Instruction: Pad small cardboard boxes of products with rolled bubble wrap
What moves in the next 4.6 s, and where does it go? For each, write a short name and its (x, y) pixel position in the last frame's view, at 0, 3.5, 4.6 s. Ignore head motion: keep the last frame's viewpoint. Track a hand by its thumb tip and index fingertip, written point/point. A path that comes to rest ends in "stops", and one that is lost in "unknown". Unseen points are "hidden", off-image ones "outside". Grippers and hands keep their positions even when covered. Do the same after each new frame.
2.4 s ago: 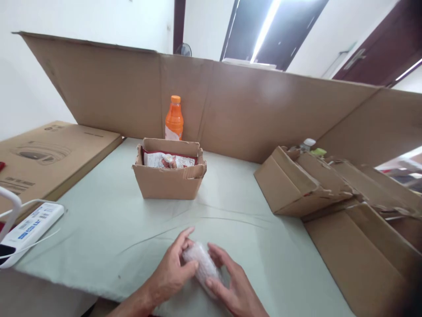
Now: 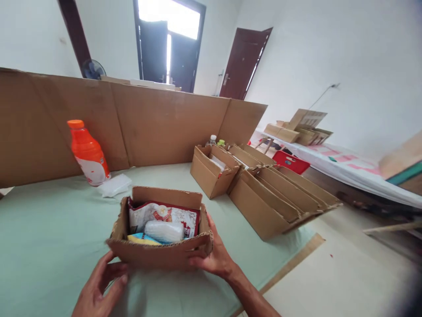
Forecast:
rolled bubble wrap: (164, 231) (238, 179) (124, 169)
small cardboard box of snack packets: (162, 231) (244, 206) (244, 206)
left hand: (125, 269)/(120, 250) (169, 297)/(178, 283) (121, 246)/(128, 237)
right hand: (189, 262)/(204, 210) (238, 190)/(236, 191) (151, 164)/(147, 160)

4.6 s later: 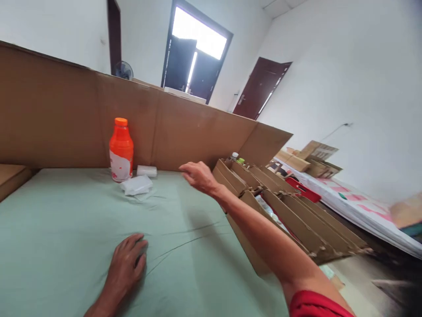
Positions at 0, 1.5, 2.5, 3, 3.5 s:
left hand: (142, 252)/(148, 243) (156, 226)/(161, 222) (157, 231)/(156, 226) (159, 230)/(160, 227) (145, 214)/(146, 204)

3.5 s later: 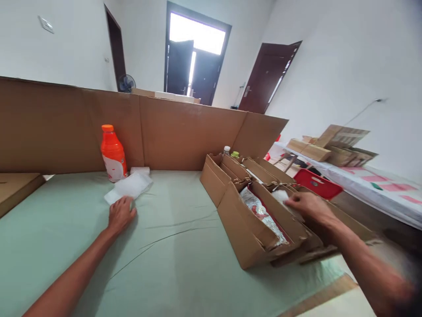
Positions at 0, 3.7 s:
left hand: (134, 208)/(136, 199) (135, 195)/(134, 183)

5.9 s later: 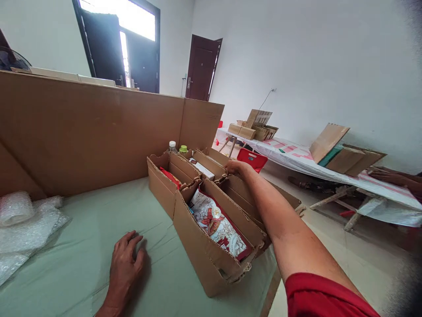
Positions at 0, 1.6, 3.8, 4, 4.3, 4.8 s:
curled bubble wrap piece: hidden hidden hidden hidden outside (21, 302)

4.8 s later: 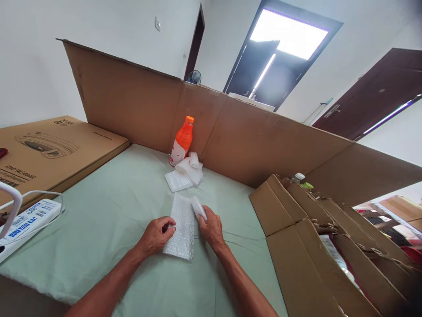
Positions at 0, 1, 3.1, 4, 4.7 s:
small cardboard box of snack packets: (313, 269) (313, 269) (313, 269) (235, 254) (189, 217)
bubble wrap sheet: (181, 227) (224, 186) (208, 172) stops
curled bubble wrap piece: (198, 209) (234, 191) hidden hidden hidden
left hand: (175, 228)/(176, 228) (173, 216)/(177, 214) unknown
right hand: (200, 216)/(198, 205) (227, 190)/(229, 185) (213, 250)/(210, 238) (261, 289)/(251, 297) (227, 239)/(215, 228)

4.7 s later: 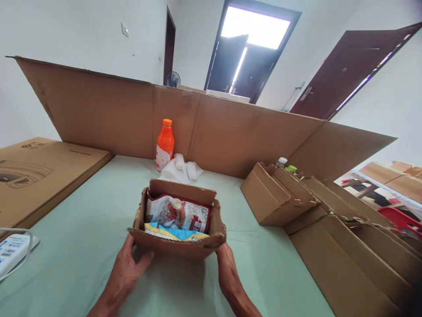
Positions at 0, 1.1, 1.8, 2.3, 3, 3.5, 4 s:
small cardboard box of snack packets: (178, 222) (164, 211) stops
bubble wrap sheet: (192, 170) (226, 206) (217, 279) (260, 312) (242, 308) (246, 308) (235, 296)
left hand: (150, 247)/(145, 231) (140, 236)/(128, 223) (215, 280)/(199, 245) (222, 295)/(213, 272) (199, 315)/(212, 308) (199, 292)/(197, 300) (191, 283)/(190, 285)
right hand: (217, 238)/(206, 228) (240, 203)/(236, 205) (227, 292)/(214, 293) (241, 228)/(231, 221) outside outside/(279, 310) (253, 294)/(254, 289)

